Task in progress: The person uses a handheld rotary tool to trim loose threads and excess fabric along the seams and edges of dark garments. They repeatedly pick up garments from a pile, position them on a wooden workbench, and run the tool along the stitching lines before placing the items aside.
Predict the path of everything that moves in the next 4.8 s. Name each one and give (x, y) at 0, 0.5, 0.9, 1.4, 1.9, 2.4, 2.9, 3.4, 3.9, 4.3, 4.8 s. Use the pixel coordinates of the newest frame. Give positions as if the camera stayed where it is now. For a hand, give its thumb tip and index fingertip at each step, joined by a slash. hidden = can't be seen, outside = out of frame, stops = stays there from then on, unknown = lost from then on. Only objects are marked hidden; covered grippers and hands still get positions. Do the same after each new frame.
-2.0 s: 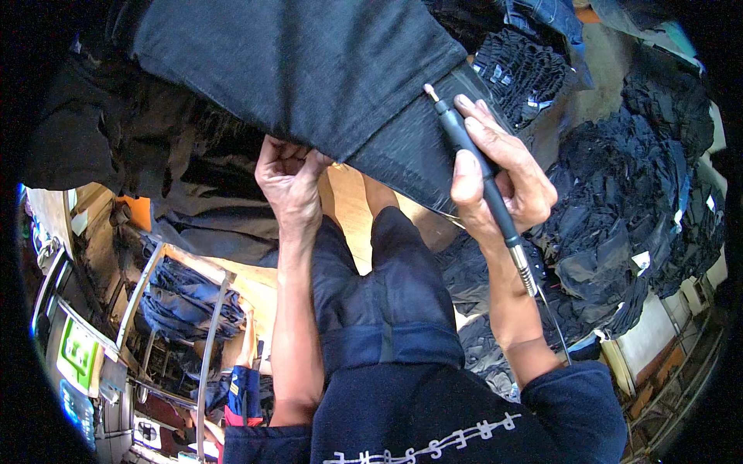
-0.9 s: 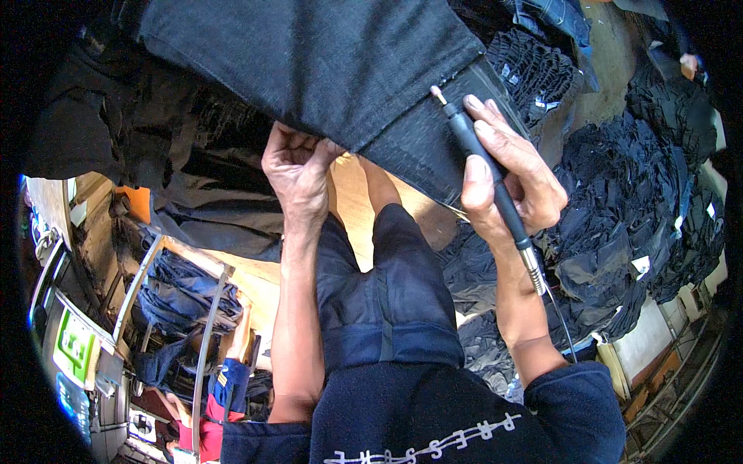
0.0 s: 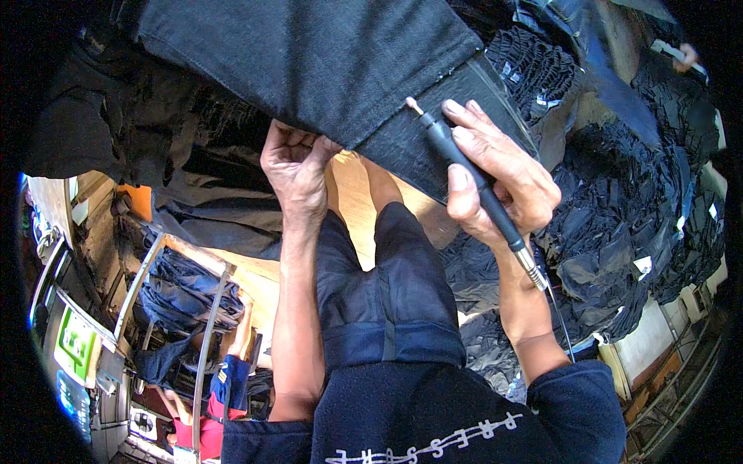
black handheld rotary tool: (477, 188) (493, 175) (488, 176) (545, 108) (563, 198) (544, 235) (657, 213) (434, 148) (521, 131) (498, 118) (262, 45)
black denim shorts: (313, 56) (314, 56) (312, 56) outside (328, 21) (371, 42) (573, 184) (386, 67) (320, 21) (299, 11) outside
left hand: (336, 138)/(307, 112) (338, 137)/(306, 109) (339, 138)/(310, 113) (234, 121)/(216, 104) (177, 71)/(143, 73) (130, 38)/(116, 29) (567, 135)/(513, 68) unknown
right hand: (457, 161)/(462, 127) (476, 144)/(482, 115) (475, 144)/(482, 118) (478, 28)/(502, 18) (533, 149)/(552, 146) (533, 188)/(553, 186) (679, 186)/(682, 198) (379, 151)/(401, 115) (515, 64)/(521, 47) (469, 54)/(479, 23) (220, 41)/(217, 10)

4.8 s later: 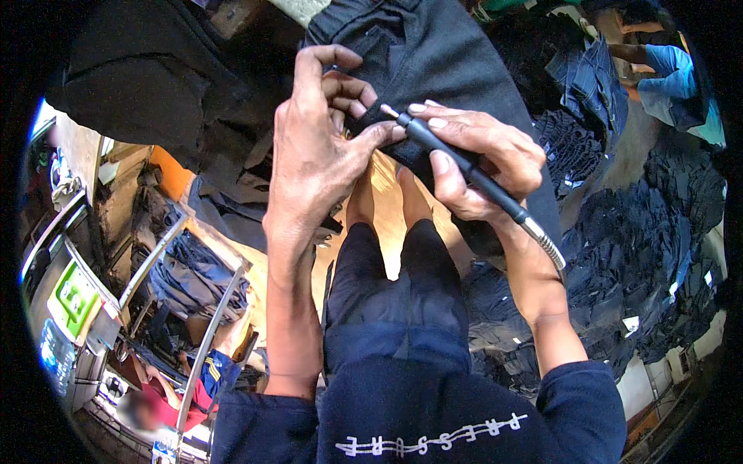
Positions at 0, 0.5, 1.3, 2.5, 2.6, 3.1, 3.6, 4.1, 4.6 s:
black handheld rotary tool: (470, 174) (456, 176) (461, 166) (470, 151) (471, 148) (473, 143) (475, 140) (472, 153) (467, 161)
black denim shorts: (441, 81) (443, 79) (450, 79) (446, 73) (447, 71) (449, 67) (452, 68) stops
left hand: (387, 127)/(351, 63) (378, 132)/(352, 66) (397, 127)/(342, 66) (405, 130)/(333, 62) (399, 129)/(335, 66) (397, 138)/(381, 79) (401, 136)/(358, 61) (401, 129)/(334, 61) (400, 129)/(333, 67)
right hand: (435, 147)/(435, 119) (423, 153)/(423, 125) (432, 141)/(430, 114) (445, 126)/(449, 101) (446, 124)/(450, 99) (453, 119)/(456, 93) (452, 113)/(457, 87) (444, 126)/(448, 102) (432, 140)/(433, 116)

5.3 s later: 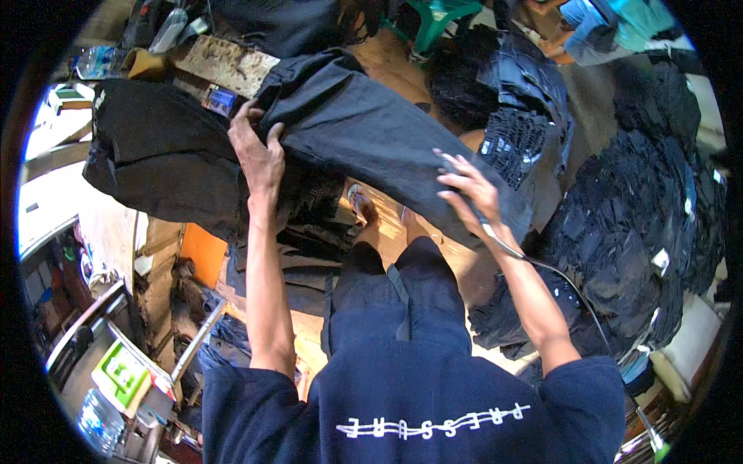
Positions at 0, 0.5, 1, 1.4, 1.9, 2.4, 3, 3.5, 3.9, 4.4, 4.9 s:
black handheld rotary tool: (470, 200) (468, 197) (469, 186) (486, 176) (490, 210) (501, 169) (493, 202) (486, 223) (495, 191) (501, 187) (483, 234)
black denim shorts: (371, 133) (385, 139) (378, 139) (383, 143) (400, 169) (393, 160) (403, 173) stops
left hand: (280, 123)/(255, 101) (334, 124)/(322, 91) (342, 128)/(326, 95) (443, 196)/(405, 174) (427, 205)/(406, 192) (421, 201)/(398, 185) (437, 206)/(423, 199) (433, 216)/(422, 208) (437, 212)/(422, 199) (438, 215)/(428, 209) (435, 216)/(422, 203)
right hand: (440, 195)/(442, 177) (443, 199)/(448, 179) (443, 185)/(447, 164) (455, 167)/(466, 147) (472, 197)/(475, 180) (456, 153)/(474, 129) (462, 195)/(473, 174) (470, 212)/(469, 196) (460, 167)/(472, 149) (463, 159)/(474, 138) (467, 227)/(466, 216)

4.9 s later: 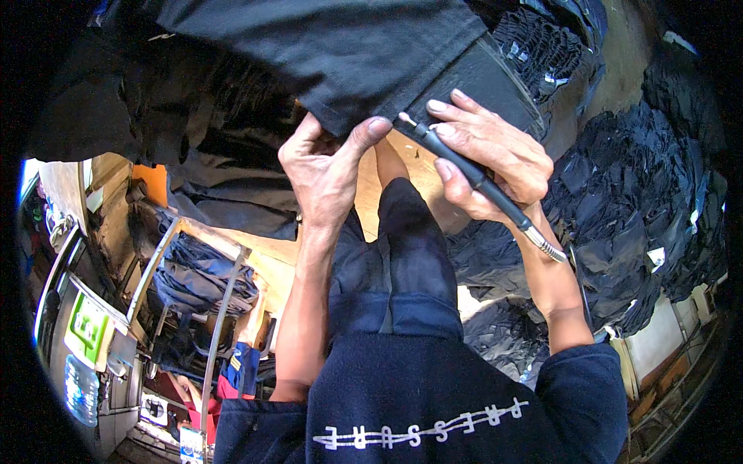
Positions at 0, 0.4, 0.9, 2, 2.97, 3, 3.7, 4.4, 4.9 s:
black handheld rotary tool: (474, 176) (470, 181) (476, 179) (504, 151) (488, 173) (488, 173) (510, 143) (484, 164) (493, 159)
left hand: (384, 123)/(363, 99) (381, 124)/(363, 102) (382, 125)/(362, 100) (378, 124)/(358, 101) (372, 126)/(359, 121) (372, 125)/(359, 120) (363, 106)/(358, 110) (362, 105)/(362, 96) (363, 109)/(364, 103)
right hand: (443, 154)/(444, 132) (433, 158)/(433, 134) (439, 150)/(441, 129) (477, 115)/(483, 86) (455, 141)/(457, 117) (455, 138)/(458, 114) (478, 116)/(483, 87) (454, 139)/(453, 114) (460, 130)/(463, 105)

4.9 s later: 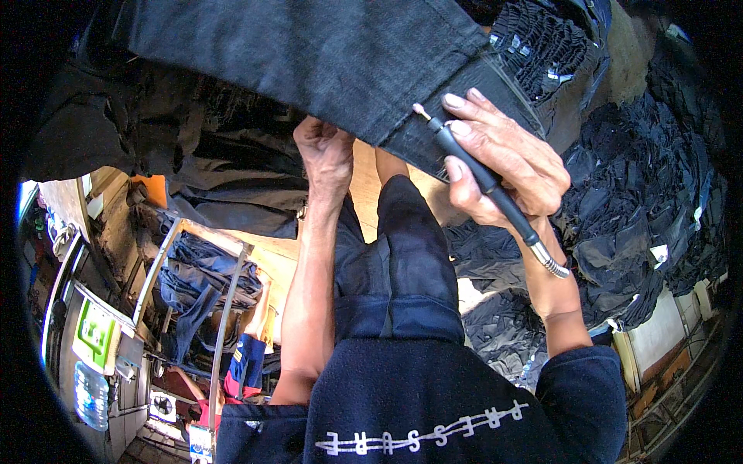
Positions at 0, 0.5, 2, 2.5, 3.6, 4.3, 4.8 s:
black handheld rotary tool: (488, 183) (495, 174) (610, 174) (532, 155) (573, 297) (499, 305) (487, 343)
black denim shorts: (313, 52) (316, 55) (261, 8) (294, 0) (533, 204) (196, 259) (179, 309)
left hand: (353, 118)/(353, 111) (353, 117)/(349, 110) (327, 128)/(312, 97) (298, 122)/(272, 106) (527, 212)/(513, 192) (260, 311)/(251, 302) (140, 352)/(134, 347)
right hand: (453, 149)/(456, 124) (463, 143)/(467, 114) (638, 142)/(602, 94) (515, 81)/(530, 70) (595, 271)/(603, 273) (487, 274)/(489, 258) (473, 322)/(482, 303)

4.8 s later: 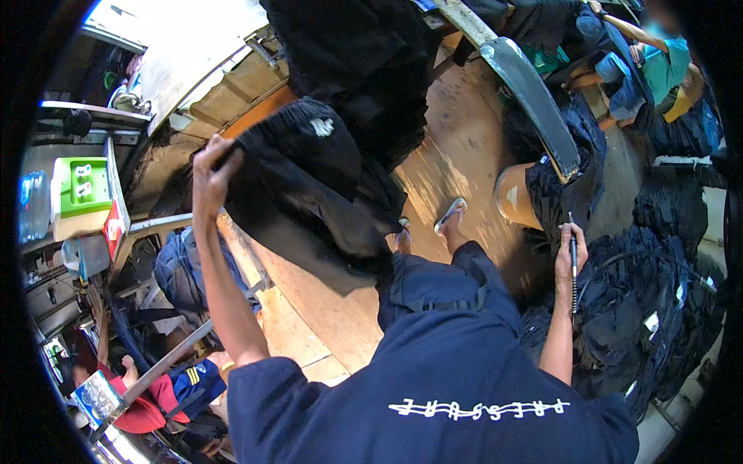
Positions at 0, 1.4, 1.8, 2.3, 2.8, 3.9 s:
black handheld rotary tool: (574, 261) (584, 212) (582, 220) (534, 70) (558, 121) (544, 79)
black denim shorts: (308, 186) hidden hidden hidden (465, 95) (465, 95)
black denim shorts with white logo: hidden (588, 184) (604, 195) (562, 108) (539, 94) (539, 61)
left hand: (240, 159)/(240, 149) (690, 135)/(681, 151) (561, 183)/(579, 177) (520, 54)/(530, 56) (490, 70)/(485, 53) (516, 69)/(513, 48)
right hand: (568, 226)/(567, 225) (587, 199)/(595, 199) (583, 211)/(592, 210) (521, 53)/(536, 55) (539, 106)/(556, 101) (533, 74)/(536, 64)

